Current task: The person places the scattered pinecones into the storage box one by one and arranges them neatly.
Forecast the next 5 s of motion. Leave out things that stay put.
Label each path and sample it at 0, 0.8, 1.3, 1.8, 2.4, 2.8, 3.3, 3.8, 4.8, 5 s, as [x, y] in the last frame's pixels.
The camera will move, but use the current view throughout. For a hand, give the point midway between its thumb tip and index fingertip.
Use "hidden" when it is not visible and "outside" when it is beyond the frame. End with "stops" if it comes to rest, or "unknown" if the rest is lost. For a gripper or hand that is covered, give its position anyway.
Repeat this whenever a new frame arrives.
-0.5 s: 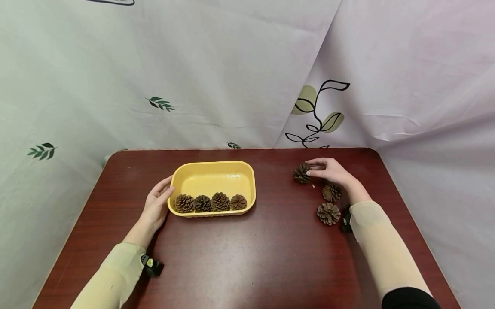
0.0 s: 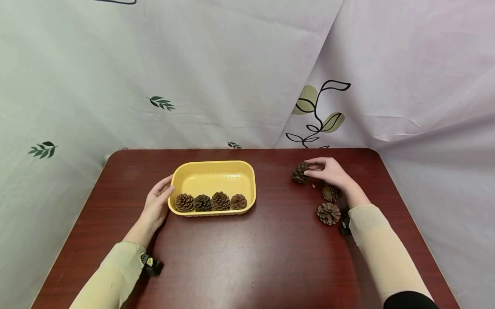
dark brown pinecone: [301, 173] [277, 166] [254, 165] [234, 171] [212, 175] [202, 179] [194, 181] stops
right hand: [303, 167] [278, 162] [254, 160] [231, 166] [208, 172] [196, 175] [186, 179] [182, 177] stops

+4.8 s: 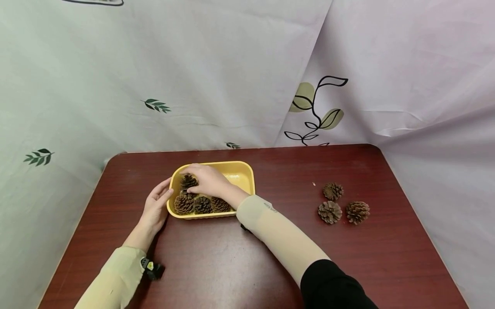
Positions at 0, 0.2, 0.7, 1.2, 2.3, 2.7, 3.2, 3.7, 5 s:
right hand: [177, 183] [180, 180] [200, 178] [227, 184] [297, 200] [325, 204] [355, 213] [365, 217] [360, 215]

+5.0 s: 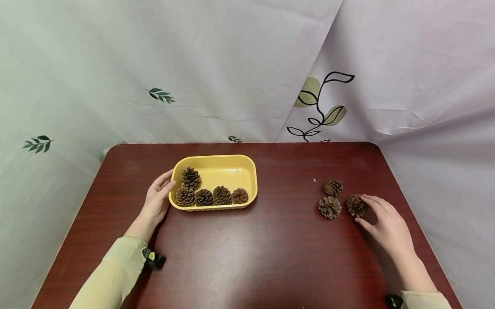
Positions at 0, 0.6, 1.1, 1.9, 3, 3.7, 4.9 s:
reddish-brown pinecone: [357, 206] [358, 203] [356, 199] [314, 179] [236, 172] [215, 169] [209, 180]
right hand: [359, 211] [362, 207] [359, 203] [317, 182] [235, 173] [213, 169] [205, 178]

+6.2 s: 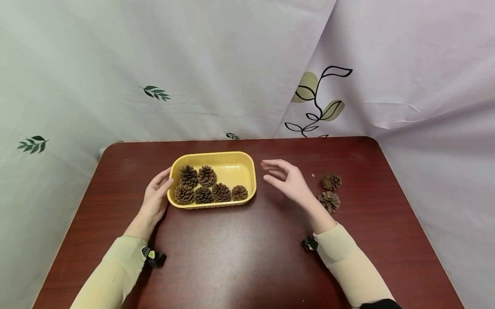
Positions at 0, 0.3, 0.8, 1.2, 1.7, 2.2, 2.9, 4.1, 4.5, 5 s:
wide grayish-brown pinecone: [329, 202] [329, 202] [329, 202] [329, 202] [329, 202] [328, 201] [324, 198] [267, 177] [245, 171] [231, 169]
right hand: [261, 170] [277, 178] [313, 187] [330, 197] [332, 203] [332, 203] [328, 199] [268, 177] [246, 170] [229, 168]

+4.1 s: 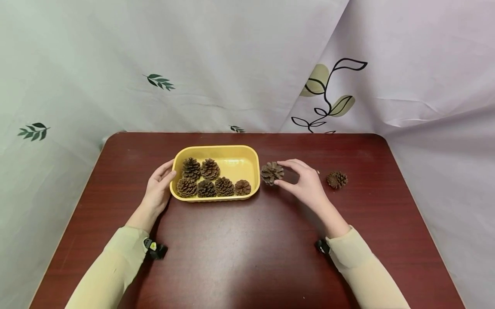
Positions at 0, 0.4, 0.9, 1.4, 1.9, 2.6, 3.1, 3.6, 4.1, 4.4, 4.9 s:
wide grayish-brown pinecone: [272, 173] [250, 166] [235, 164] [229, 168] [227, 170] stops
right hand: [273, 173] [251, 165] [233, 162] [225, 167] [224, 168] [225, 167] [240, 161] [270, 162] [293, 163] [309, 161] [334, 166]

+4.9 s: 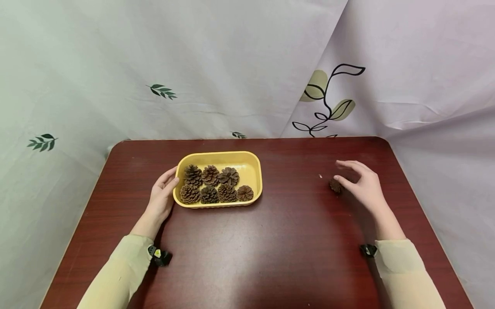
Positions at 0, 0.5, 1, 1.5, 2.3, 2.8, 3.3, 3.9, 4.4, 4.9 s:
small brown pinecone: [336, 185] [336, 185] [336, 185] [339, 184] [339, 183] [339, 183] [334, 181] [318, 176] [301, 174] [285, 169]
right hand: [336, 170] [349, 176] [352, 183] [347, 184] [346, 183] [346, 180] [338, 177] [322, 172] [304, 169] [287, 165]

